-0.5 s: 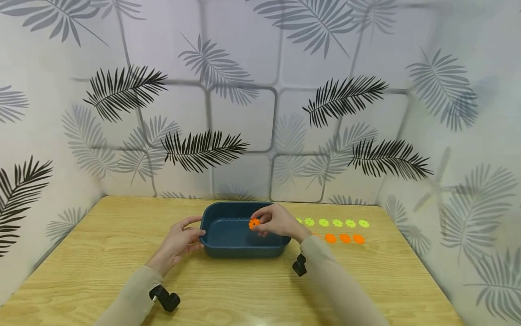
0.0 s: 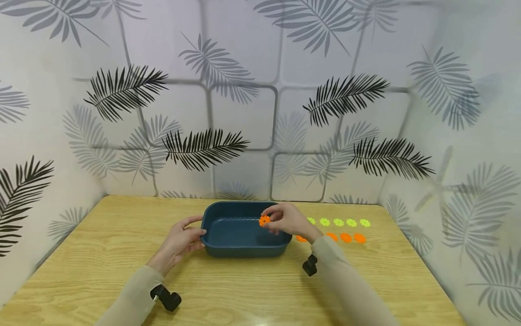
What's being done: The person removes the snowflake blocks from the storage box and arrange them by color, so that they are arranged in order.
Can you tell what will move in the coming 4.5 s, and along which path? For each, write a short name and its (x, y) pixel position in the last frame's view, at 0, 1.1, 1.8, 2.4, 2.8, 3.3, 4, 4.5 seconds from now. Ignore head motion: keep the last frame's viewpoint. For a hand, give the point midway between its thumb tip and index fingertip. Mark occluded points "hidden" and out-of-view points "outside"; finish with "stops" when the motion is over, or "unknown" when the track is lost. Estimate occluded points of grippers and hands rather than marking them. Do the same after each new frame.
orange snowflake block: (265, 221) (306, 217) (328, 220) (347, 221) (361, 223) (372, 235) (375, 238) (375, 238)
right hand: (264, 217) (302, 212) (322, 215) (339, 216) (352, 217) (363, 226) (365, 229) (366, 229)

